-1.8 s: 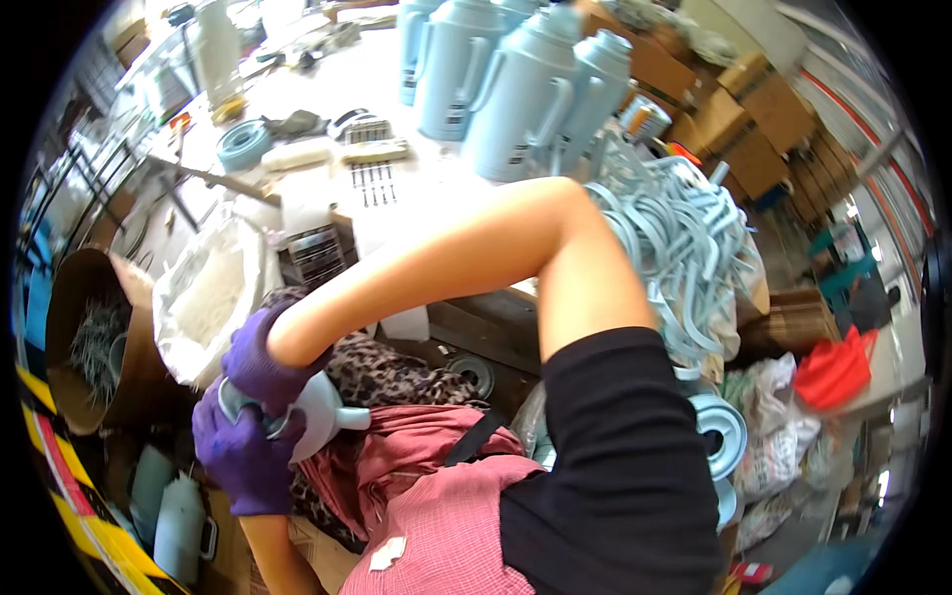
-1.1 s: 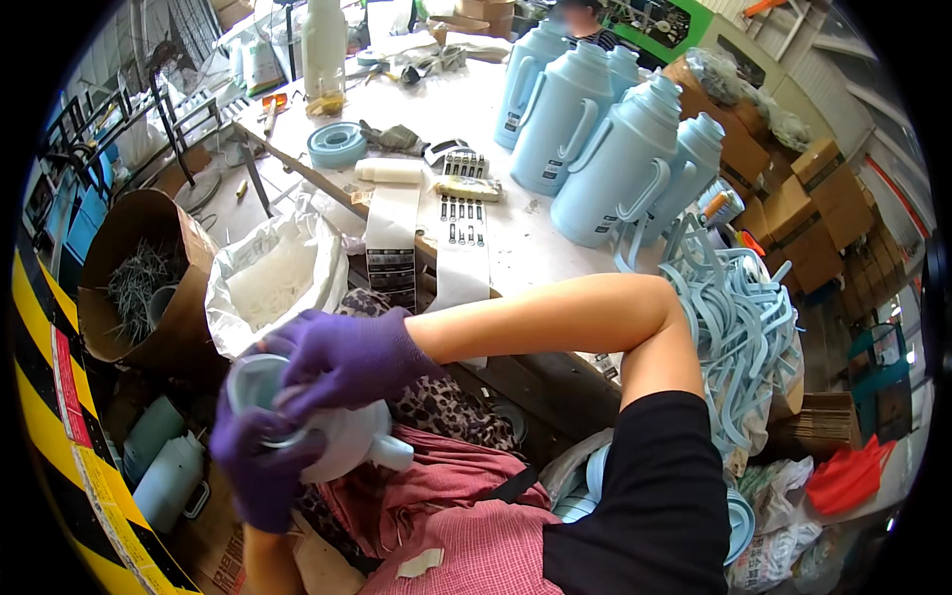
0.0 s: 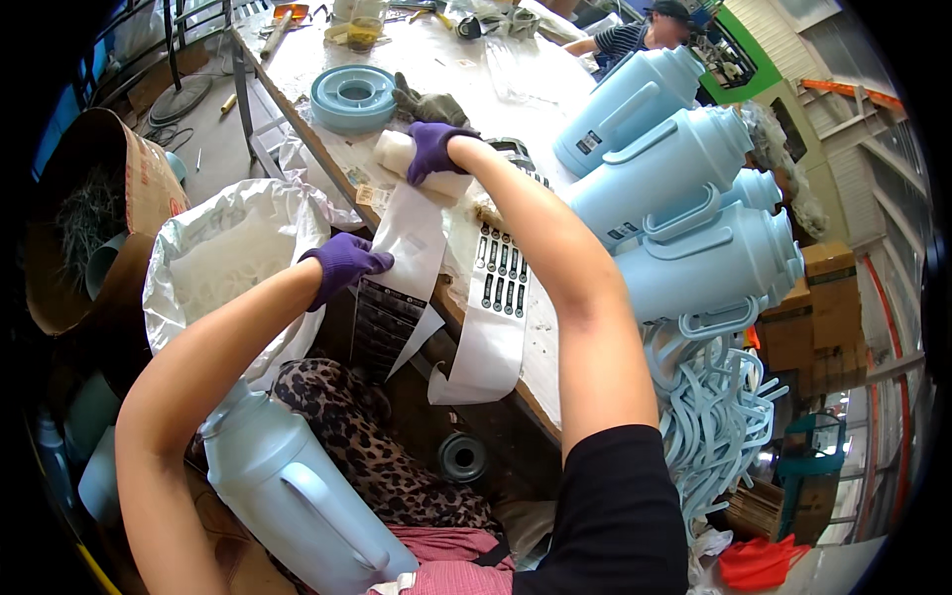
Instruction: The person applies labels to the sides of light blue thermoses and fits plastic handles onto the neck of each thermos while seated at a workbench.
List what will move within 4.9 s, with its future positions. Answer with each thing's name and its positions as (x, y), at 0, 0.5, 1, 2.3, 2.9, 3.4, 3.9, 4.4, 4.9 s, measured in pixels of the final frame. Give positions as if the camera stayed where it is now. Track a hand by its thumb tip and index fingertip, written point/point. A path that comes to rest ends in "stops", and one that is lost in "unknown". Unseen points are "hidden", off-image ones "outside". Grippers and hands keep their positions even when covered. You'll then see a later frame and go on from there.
light blue thermos: (297, 498) (297, 498) (297, 498) (297, 498) (309, 493) (312, 495) (310, 495) (313, 488) (313, 475)
roll of wide black labels: (406, 245) (403, 247) (406, 231) (420, 206) (410, 213) (399, 210) (403, 204) (395, 236) (395, 236)
rectangular black label: hidden hidden hidden hidden hidden hidden hidden (414, 551) (392, 551)
left hand: (389, 259)/(378, 267) (378, 243)/(389, 268) (367, 250)/(358, 240) (181, 452)/(166, 405) (314, 548)/(275, 511) (312, 544)/(273, 508) (308, 548)/(266, 510) (391, 569)/(348, 554) (384, 558)/(385, 558)
right hand: (410, 179)/(410, 140) (414, 181)/(391, 156) (426, 151)/(413, 119) (447, 211)/(463, 174) (449, 195)/(453, 187) (434, 195)/(445, 178) (435, 188)/(441, 178) (421, 537)/(404, 511) (387, 548)/(385, 525)

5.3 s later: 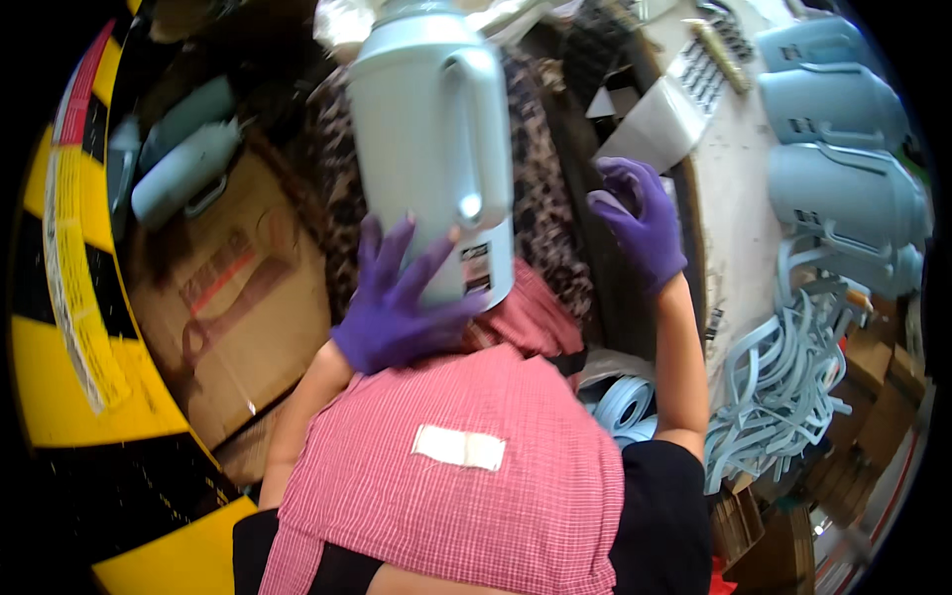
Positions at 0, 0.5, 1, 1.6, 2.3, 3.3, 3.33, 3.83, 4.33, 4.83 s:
light blue thermos: (431, 156) (428, 176) (432, 175) (442, 167) (438, 171) (449, 174) (447, 175) (449, 175) (441, 177) (412, 166)
rectangular black label: (476, 268) (490, 292) hidden hidden hidden hidden hidden hidden hidden hidden
narrow black brand label: hidden hidden hidden hidden hidden (454, 119) (456, 121) (447, 106) (413, 106) (386, 115)
left hand: (456, 304)/(472, 297) (362, 25)/(377, 21) (398, 26)/(391, 38) (390, 2)/outside (317, 128)/(331, 114) (414, 123)/(421, 106) (419, 124)/(421, 110) (413, 100)/(387, 102) (388, 91)/(371, 53) (342, 45)/(345, 15)
right hand: (592, 197)/(606, 166) (681, 78)/(688, 66) (682, 73)/(684, 69) (690, 75)/(698, 66) (691, 73)/(699, 61) (487, 122)/(477, 108) (484, 119)/(476, 108) (466, 111)/(471, 106) (442, 104)/(481, 45) (437, 122)/(450, 61)

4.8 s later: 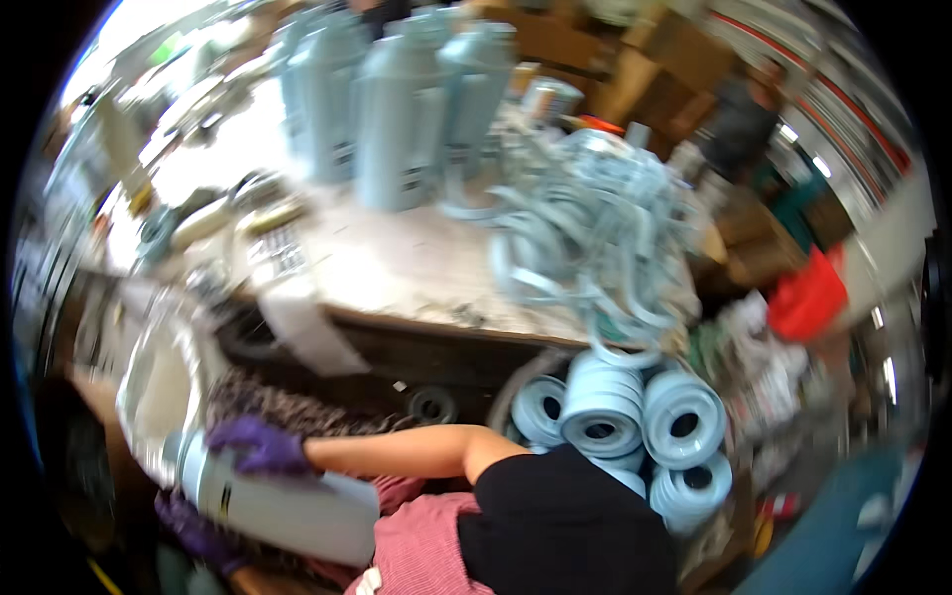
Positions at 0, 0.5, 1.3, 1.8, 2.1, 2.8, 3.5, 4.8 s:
light blue thermos: (275, 498) (276, 533) (274, 530) (243, 495) (275, 489) (247, 471) (194, 412) (319, 408)
narrow black brand label: (226, 498) (231, 526) (243, 572) (230, 567) (223, 565) (209, 559) (190, 535) (272, 521)
round light blue base cap: hidden (603, 427) (603, 427) (603, 427) (602, 425) (506, 435) (413, 476) (413, 341)
left hand: (173, 490)/(157, 472) (175, 520)/(160, 488) (152, 528)/(143, 489) (125, 486)/(125, 452) (166, 499)/(163, 469) (188, 536)/(171, 515) (209, 523)/(177, 522) (218, 513)/(190, 486)
right hand: (238, 478)/(205, 447) (286, 477)/(280, 469) (544, 389)/(553, 355) (562, 361)/(574, 342) (590, 416)/(576, 402) (492, 393)/(478, 391) (453, 489)/(423, 466) (470, 262)/(370, 209)

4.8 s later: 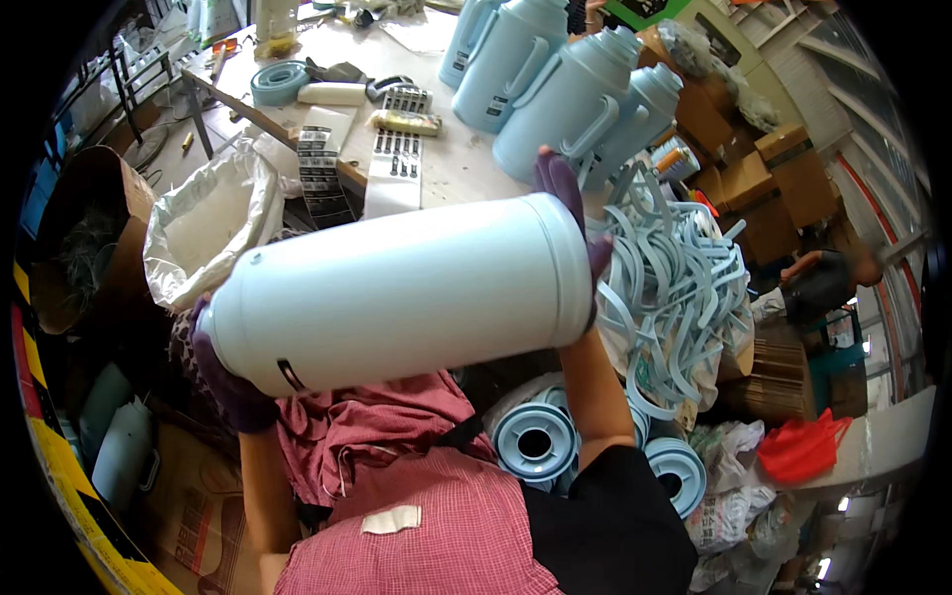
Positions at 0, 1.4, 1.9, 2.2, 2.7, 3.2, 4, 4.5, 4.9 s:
light blue thermos: (394, 297) (358, 352) (245, 407) (254, 443) (292, 452) (352, 439) (357, 457) (344, 460) (261, 322)
light blue plastic carry handle: hidden (498, 263) (362, 107) (197, 176) (215, 290) (231, 305) (238, 328) (229, 313) (183, 106)
left hand: (217, 346)/(201, 306) (386, 407)/(341, 311) (285, 482)/(110, 375) (293, 496)/(127, 464) (226, 562)/(123, 445) (255, 415)/(249, 384) (261, 430)/(248, 403) (239, 421)/(231, 379) (151, 326)/(127, 286)
right hand: (623, 242)/(556, 157) (475, 349)/(479, 332) (425, 263)/(389, 239) (305, 259)/(308, 165) (300, 298)/(289, 260) (349, 316)/(336, 240) (349, 329)/(332, 296) (346, 313)/(324, 275) (276, 242)/(261, 245)

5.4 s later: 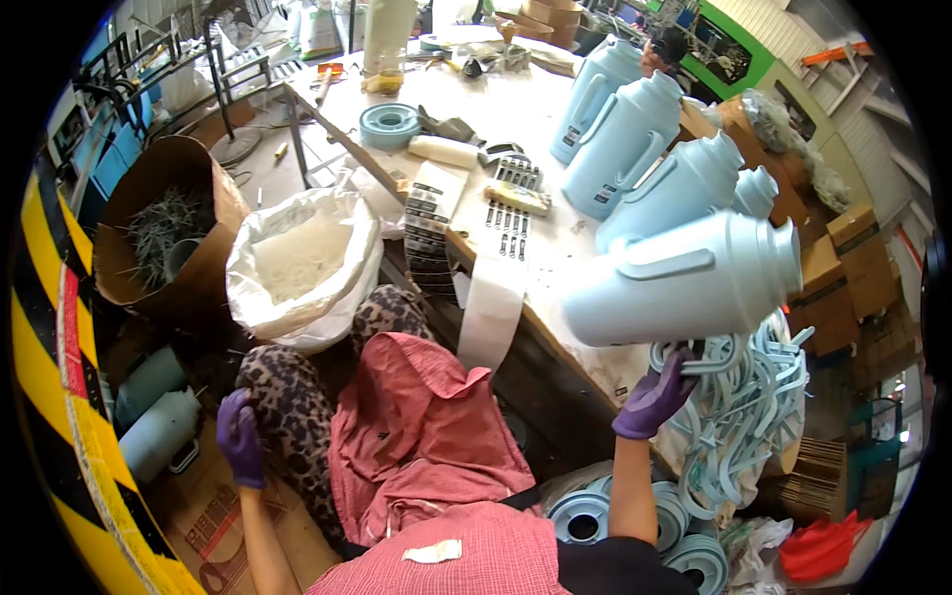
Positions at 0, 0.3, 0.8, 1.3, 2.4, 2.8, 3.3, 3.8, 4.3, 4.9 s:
light blue thermos: (677, 283) (691, 223) hidden hidden hidden hidden hidden hidden hidden hidden
light blue thermos: (158, 434) (158, 434) (158, 434) (165, 454) (179, 448) (102, 230) (144, 349) (221, 401) (198, 429) (249, 439)
white gasket ring: hidden hidden hidden hidden hidden hidden hidden (313, 239) (306, 395) (341, 398)
left hand: (244, 407)/(245, 395) (230, 400)/(232, 391) (219, 420)/(198, 411) (207, 433)/(199, 417) (261, 501)/(212, 444) (136, 245)/(81, 218) (129, 395)/(88, 390) (264, 468)/(189, 401) (330, 424)/(312, 419) (387, 432)/(327, 389)
right hand: (676, 348)/(690, 336) (658, 254)/(681, 252) (537, 259)/(541, 234) (415, 316)/(392, 299) (267, 498)/(251, 488) (216, 281)/(197, 239) (298, 275)/(303, 270) (314, 237)/(310, 227) (328, 402)/(289, 366) (343, 397)/(327, 372)

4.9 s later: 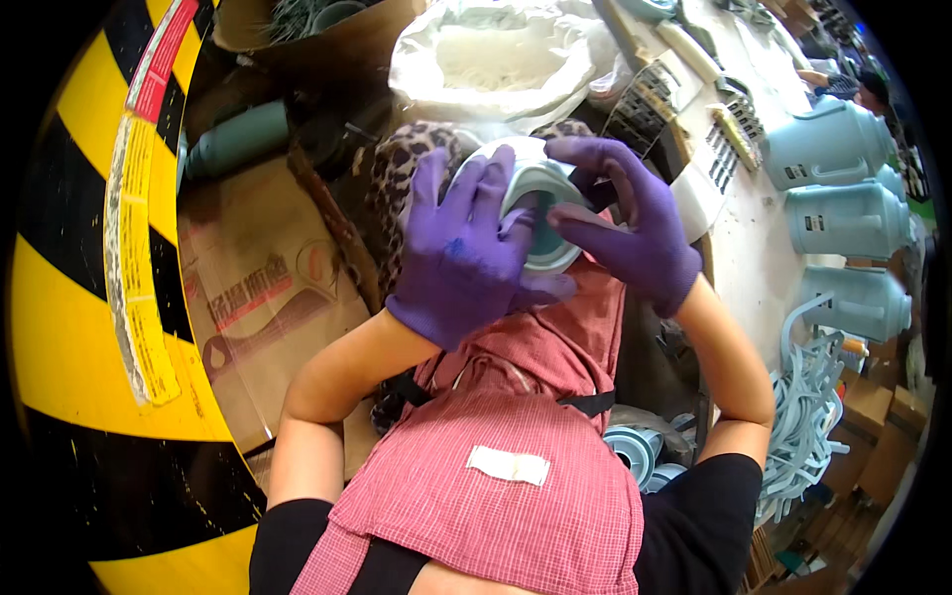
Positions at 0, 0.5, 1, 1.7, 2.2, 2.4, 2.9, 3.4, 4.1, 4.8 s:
light blue thermos: (524, 208) (511, 215) (501, 209) (512, 210) (494, 194) (469, 173) (491, 208) (494, 225) (472, 208) (472, 208)
white gasket ring: (541, 216) (522, 188) (521, 181) (534, 185) (534, 168) hidden hidden hidden hidden hidden
left hand: (565, 280)/(520, 198) (543, 260)/(520, 178) (539, 252)/(508, 187) (530, 250)/(527, 182) (518, 245)/(493, 196) (383, 54)/(420, 37) (473, 59)/(475, 84) (471, 73)/(463, 63) (632, 90)/(630, 95) (660, 82)/(658, 88)
right hand: (551, 216)/(551, 179) (530, 227)/(528, 200) (519, 244)/(519, 225) (529, 221)/(536, 214) (543, 244)/(536, 208) (672, 191)/(679, 145) (674, 83)/(686, 71) (655, 88)/(671, 81) (664, 64)/(671, 35) (678, 64)/(686, 40)

